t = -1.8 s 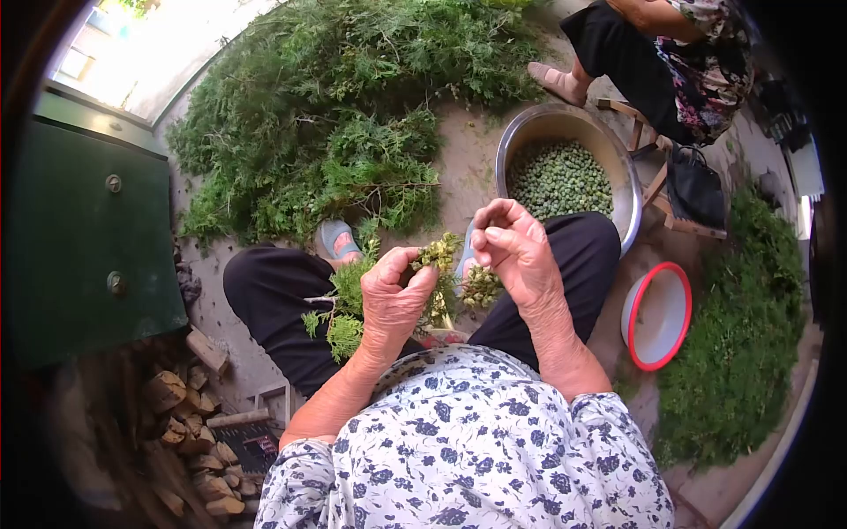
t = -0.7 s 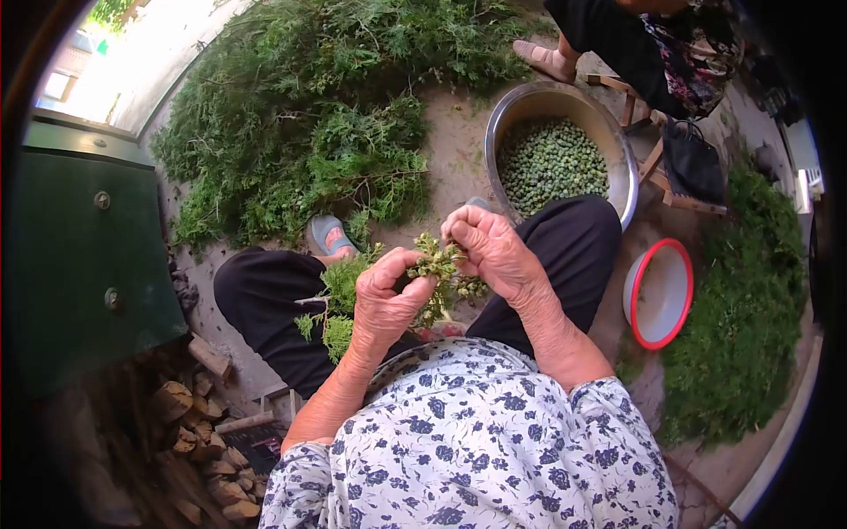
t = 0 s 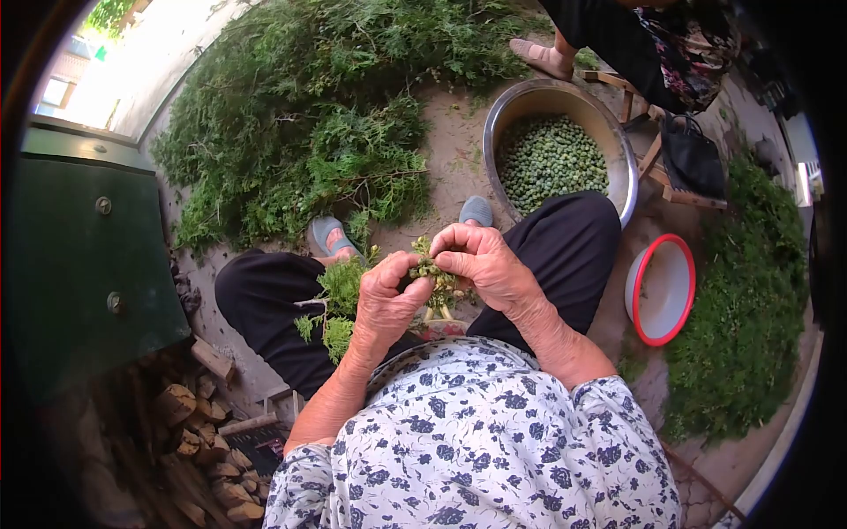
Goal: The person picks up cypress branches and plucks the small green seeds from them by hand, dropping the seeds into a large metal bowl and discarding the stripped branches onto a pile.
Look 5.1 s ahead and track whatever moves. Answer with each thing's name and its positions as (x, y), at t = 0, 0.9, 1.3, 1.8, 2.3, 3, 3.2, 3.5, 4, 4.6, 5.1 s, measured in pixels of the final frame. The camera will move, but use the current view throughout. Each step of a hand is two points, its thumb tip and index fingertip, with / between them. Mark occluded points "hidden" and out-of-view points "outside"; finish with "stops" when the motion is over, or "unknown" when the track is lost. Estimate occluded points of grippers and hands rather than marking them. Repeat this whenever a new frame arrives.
cypress branch with green seeds: (404, 284) (416, 285) (408, 289) (410, 283) (413, 274) (399, 283) (399, 285) (401, 285) (412, 273) (401, 274) (399, 261)
left hand: (426, 282)/(422, 268) (420, 257)/(418, 253) (428, 263)/(428, 263) (422, 261)/(423, 255) (436, 265)/(410, 221) (441, 275)/(416, 225) (440, 277)/(419, 226) (445, 285)/(429, 228) (439, 269)/(415, 223) (450, 270)/(423, 215) (432, 257)/(435, 256)
right hand: (438, 256)/(432, 255) (497, 219)/(495, 203) (438, 260)/(437, 245) (553, 174)/(555, 162) (573, 157)/(571, 151) (436, 266)/(432, 252) (436, 274)/(435, 258) (436, 258)/(434, 260) (610, 155)/(610, 132) (449, 243)/(446, 241) (467, 239)/(464, 235)

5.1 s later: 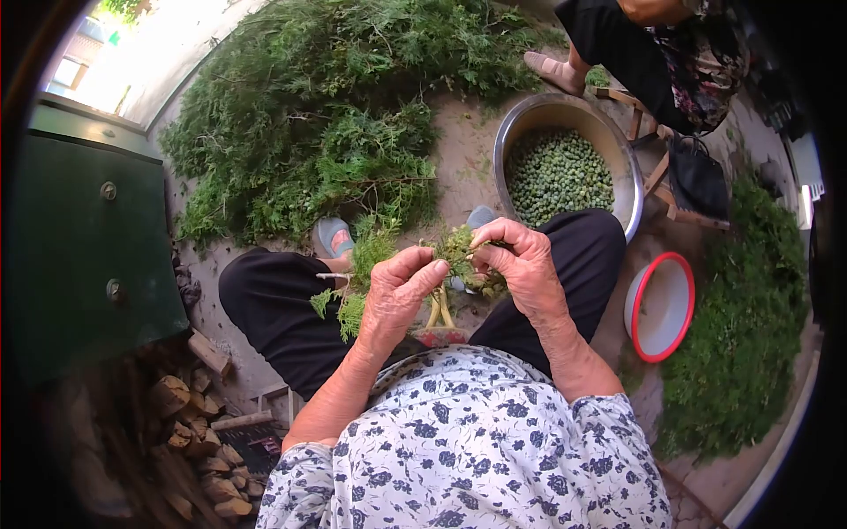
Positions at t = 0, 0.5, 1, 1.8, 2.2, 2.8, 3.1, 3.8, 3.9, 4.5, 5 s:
cypress branch with green seeds: (410, 267) (415, 271) (413, 279) (403, 272) (401, 273) (422, 271) (428, 278) (410, 268) (406, 270) (407, 257) (399, 230)
left hand: (443, 265)/(446, 263) (442, 268)/(447, 253) (441, 278)/(448, 272) (437, 271)/(438, 267) (438, 272)/(439, 268) (432, 265)/(437, 268) (442, 269)/(437, 281) (478, 304)/(479, 292) (483, 310)/(487, 299) (457, 296)/(465, 246) (433, 265)/(435, 262)
right hand: (478, 248)/(476, 245) (484, 229)/(472, 233) (452, 278)/(435, 250) (471, 269)/(466, 248) (450, 269)/(451, 253) (586, 179)/(582, 168) (458, 256)/(445, 244) (597, 181)/(601, 159) (592, 178)/(594, 155) (468, 257)/(468, 242) (523, 205)/(518, 206)

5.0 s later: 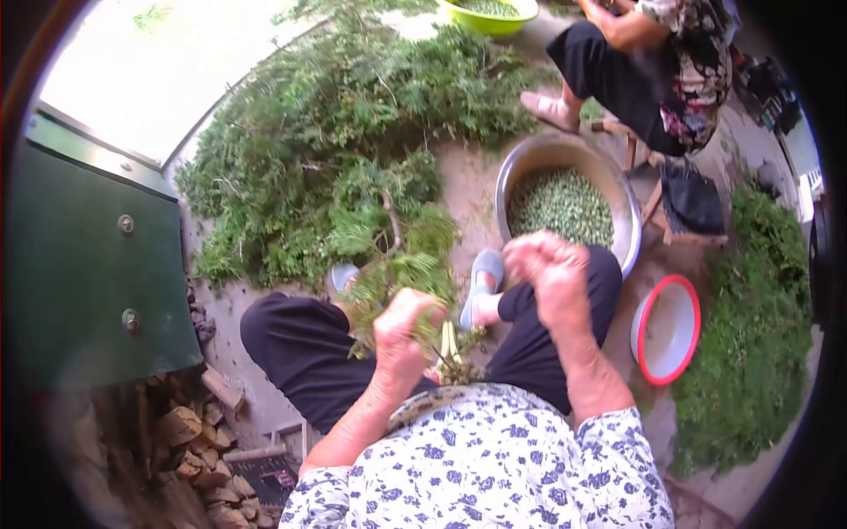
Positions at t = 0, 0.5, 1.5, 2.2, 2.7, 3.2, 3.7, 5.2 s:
cypress branch with green seeds: (408, 278) (404, 263) (409, 270) (422, 304) (423, 301) (428, 308) (431, 315) (385, 301)
left hand: (439, 308)/(440, 305) (360, 288)/(381, 297) (426, 283)/(413, 247) (405, 284)/(412, 285) (408, 286)/(417, 287) (416, 293)/(421, 294) (412, 290)/(422, 294) (314, 261)/(329, 260)
right hand: (515, 252)/(511, 253) (500, 238)/(499, 219) (422, 275)/(415, 259) (442, 236)/(428, 231) (435, 269)/(419, 256) (447, 274)/(442, 257) (472, 239)/(457, 242) (580, 207)/(585, 190)

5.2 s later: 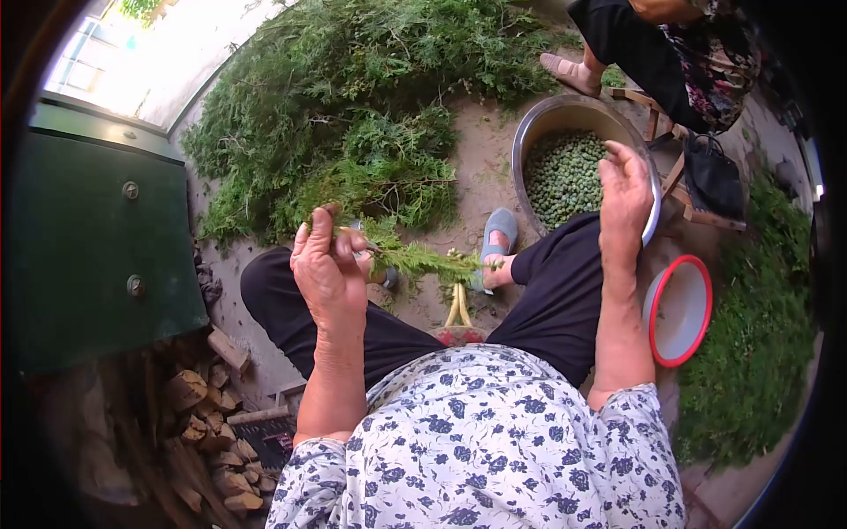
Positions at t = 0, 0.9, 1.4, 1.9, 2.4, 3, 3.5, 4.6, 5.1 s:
cypress branch with green seeds: (390, 251) (415, 227) (424, 237) (430, 261) (430, 277) (422, 275) (431, 279) (436, 290) (424, 281)
left hand: (314, 206)/(331, 206) (371, 226)/(309, 204) (410, 218)/(415, 212) (417, 233)/(419, 225) (426, 237)/(430, 237) (434, 247)/(437, 238) (443, 251)/(446, 242) (445, 252)/(451, 263) (442, 250)/(446, 247)
right hand: (605, 163)/(610, 146) (432, 223)/(436, 245) (413, 252)/(418, 259) (435, 230)/(433, 225) (451, 232)/(443, 224) (462, 223)/(448, 223) (457, 226)/(446, 226) (465, 227)/(450, 236) (451, 238)/(446, 239)

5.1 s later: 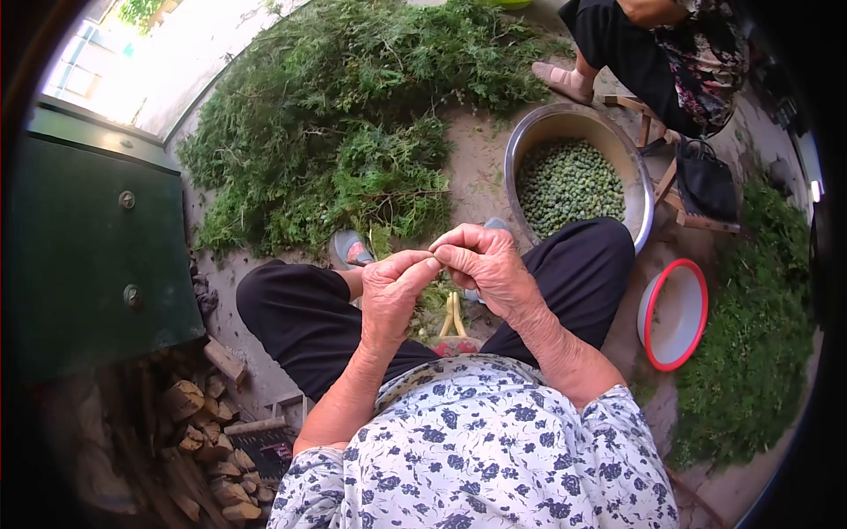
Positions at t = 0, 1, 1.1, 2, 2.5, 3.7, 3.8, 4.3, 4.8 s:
cypress branch with green seeds: (417, 294) (401, 298) (408, 291) (417, 284) (409, 292) (437, 287) (436, 288) (437, 292) (437, 296)
left hand: (434, 263)/(438, 260) (391, 231)/(402, 232) (395, 234)/(405, 233) (433, 268)/(435, 256) (434, 265)/(436, 263) (439, 255)/(435, 252) (442, 262)/(439, 261) (435, 258)/(424, 267) (441, 259)/(430, 266)
right hand: (443, 251)/(438, 252) (413, 292)/(406, 276) (419, 284)/(412, 268) (461, 227)/(456, 223) (440, 265)/(438, 249) (458, 238)/(455, 234) (459, 240)/(458, 239) (459, 249)/(454, 232) (443, 273)/(443, 250)

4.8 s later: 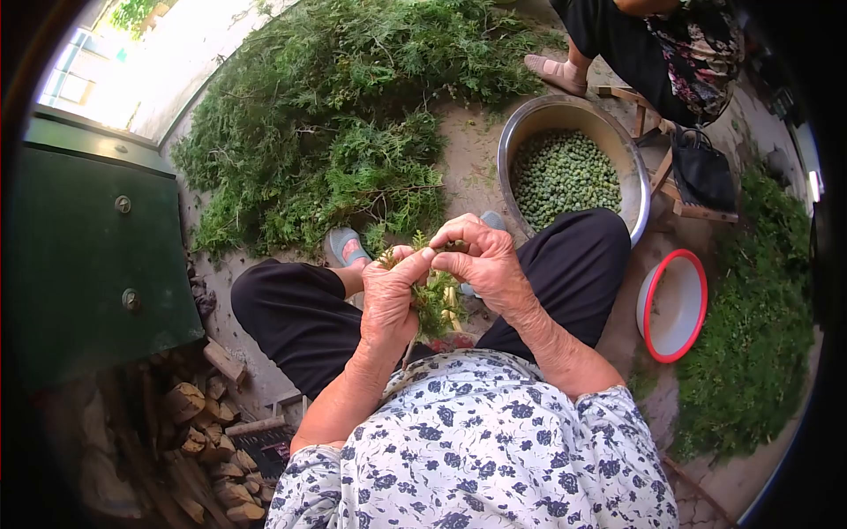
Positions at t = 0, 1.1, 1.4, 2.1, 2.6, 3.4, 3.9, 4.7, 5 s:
cypress branch with green seeds: (427, 291) (429, 292) (429, 292) (428, 269) (418, 237) (430, 247) (429, 275) (412, 278) (416, 279)
left hand: (430, 253)/(420, 261) (421, 241)/(413, 257) (423, 242)/(411, 258) (365, 246)/(372, 259) (514, 363)/(516, 338) (423, 228)/(421, 220) (406, 257)/(405, 238) (410, 265)/(406, 246) (423, 271)/(416, 251)
right hand: (433, 267)/(432, 244) (447, 238)/(439, 232) (454, 231)/(448, 223) (456, 242)/(448, 253) (433, 245)/(431, 227) (436, 279)/(419, 245) (520, 182)/(516, 172) (431, 268)/(429, 259) (429, 274)/(438, 227)

